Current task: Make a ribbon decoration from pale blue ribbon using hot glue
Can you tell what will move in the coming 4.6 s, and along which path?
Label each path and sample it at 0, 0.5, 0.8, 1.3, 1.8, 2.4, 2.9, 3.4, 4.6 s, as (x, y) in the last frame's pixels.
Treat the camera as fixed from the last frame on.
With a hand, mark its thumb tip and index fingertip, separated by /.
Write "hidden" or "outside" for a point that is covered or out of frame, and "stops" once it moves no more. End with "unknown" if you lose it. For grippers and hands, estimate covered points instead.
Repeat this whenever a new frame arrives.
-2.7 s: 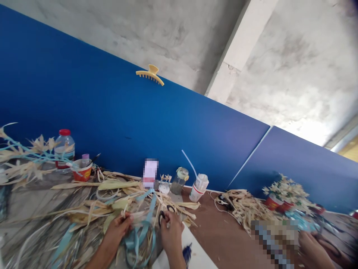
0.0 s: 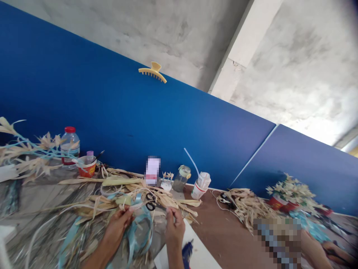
black-handled scissors: (150, 203) (154, 226) (154, 228) (143, 216) (140, 219) (153, 222) (147, 225) (147, 226) (161, 212)
small pale corn husk piece: (135, 208) (143, 221) (142, 221) (129, 208) (136, 210) (135, 205) (137, 207) hidden (145, 217)
left hand: (137, 208)/(131, 213) (140, 217)/(136, 220) (139, 217)/(136, 219) (129, 206)/(123, 216) (136, 211)/(132, 215) (133, 208)/(127, 211) (135, 208)/(130, 214) unknown
right hand: (170, 209)/(167, 210) (177, 208)/(175, 213) (175, 207)/(172, 218) (151, 222)/(149, 212) (136, 234)/(146, 204) (149, 226)/(151, 214) (143, 234)/(140, 226) (143, 232)/(141, 226) (153, 218)/(157, 209)

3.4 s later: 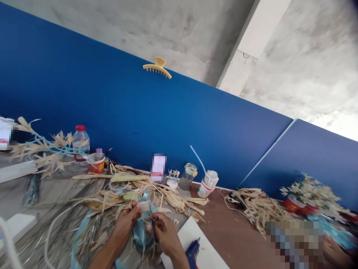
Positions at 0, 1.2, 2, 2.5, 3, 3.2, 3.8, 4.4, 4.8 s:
black-handled scissors: (153, 221) (166, 208) (158, 213) (158, 214) (158, 215) (163, 208) (158, 219) (151, 228) (149, 228)
small pale corn husk piece: hidden (151, 212) (145, 208) (147, 210) (148, 212) (149, 212) (144, 207) (138, 202) (140, 203)
right hand: (149, 227)/(147, 220) (159, 213)/(163, 206) (153, 215)/(156, 206) (152, 217)/(156, 206) (152, 216)/(156, 206) (154, 214)/(158, 207) (153, 220)/(154, 212) (150, 234)/(146, 228) (148, 234)/(144, 228)

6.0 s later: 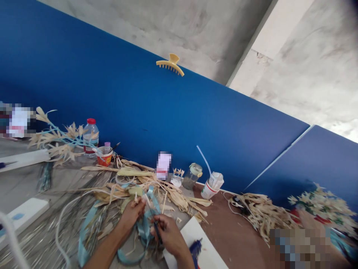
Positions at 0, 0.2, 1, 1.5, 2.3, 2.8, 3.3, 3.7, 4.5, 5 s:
black-handled scissors: (155, 223) (155, 224) (156, 223) (170, 205) (168, 209) (166, 212) (160, 214) (151, 213) stops
small pale corn husk piece: (144, 199) (144, 199) (145, 202) (147, 202) (153, 214) (153, 215) (149, 199) (147, 198) stops
left hand: (148, 198)/(142, 207) (148, 198)/(142, 207) (150, 201)/(144, 209) (150, 200)/(146, 209) (155, 208)/(149, 213) (155, 208)/(155, 215) (150, 201)/(147, 205) stops
right hand: (152, 228)/(148, 224) (153, 231)/(149, 225) (153, 231)/(150, 226) (162, 213)/(165, 201) unknown

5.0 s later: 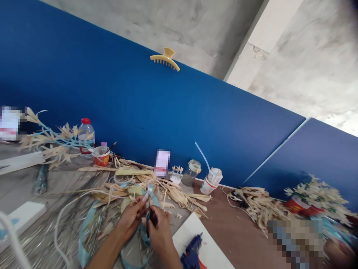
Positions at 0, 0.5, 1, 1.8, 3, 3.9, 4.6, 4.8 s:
black-handled scissors: (149, 211) (150, 212) (171, 203) (169, 205) (161, 208) (153, 222) stops
small pale corn husk piece: (145, 198) (145, 198) (149, 203) (148, 206) (148, 203) (144, 200) stops
left hand: (148, 199)/(145, 202) (148, 198)/(145, 203) (153, 202)/(148, 210) (158, 213)/(153, 217) (149, 198)/(145, 205) (145, 195)/(140, 203) stops
right hand: (149, 220)/(147, 208) (149, 220)/(146, 208) (162, 206)/(166, 198) (163, 208)/(166, 200) (156, 211)/(159, 203) (149, 224)/(147, 223) stops

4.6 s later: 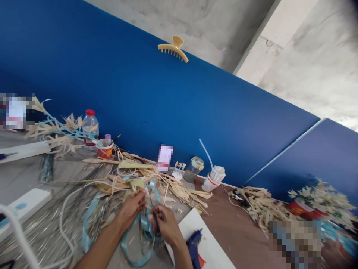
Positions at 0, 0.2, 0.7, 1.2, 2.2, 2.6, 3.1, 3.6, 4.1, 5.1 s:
black-handled scissors: (154, 214) (154, 214) (159, 208) (166, 199) (158, 205) (158, 203) (156, 206) stops
small pale corn husk piece: (146, 193) (146, 193) (146, 193) (148, 194) (150, 195) (150, 194) (150, 196) (154, 200) (154, 198) (157, 201)
left hand: (149, 190)/(143, 197) (148, 190)/(143, 197) (148, 190)/(143, 195) (149, 191)/(146, 196) (152, 192)/(148, 196) (152, 191)/(149, 196) (154, 194)/(150, 199) (156, 198)/(151, 204) (157, 200)/(157, 195) (158, 201)/(160, 202)
right hand: (149, 216)/(149, 217) (149, 216)/(149, 215) (156, 208)/(155, 204) (165, 209)/(170, 194) (162, 212)/(161, 199) (162, 215)/(161, 196) (163, 205)/(160, 192) (162, 207)/(154, 197) (169, 199)/(167, 201) (170, 196)/(169, 200)

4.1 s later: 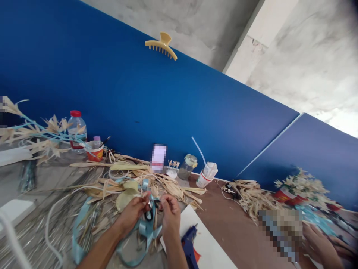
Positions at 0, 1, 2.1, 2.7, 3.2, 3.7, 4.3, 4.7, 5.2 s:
small pale corn husk piece: (149, 199) (151, 202) (151, 204) (152, 203) (151, 203) (151, 202) (151, 211) (149, 202) (151, 204)
left hand: (151, 201)/(152, 196) (152, 202)/(155, 202) (155, 205)/(152, 203) (156, 205)/(155, 204) (155, 204)/(153, 203) (155, 206)/(152, 206) (153, 214)/(153, 212) (152, 205)/(149, 204) (155, 206)/(154, 204)
right hand: (163, 198)/(161, 201) (164, 196)/(164, 200) (160, 198)/(159, 201) (159, 200)/(157, 202) (158, 202)/(156, 202) (159, 204)/(159, 204) (155, 213)/(156, 213) (158, 210)/(159, 201) (157, 201)/(156, 206)

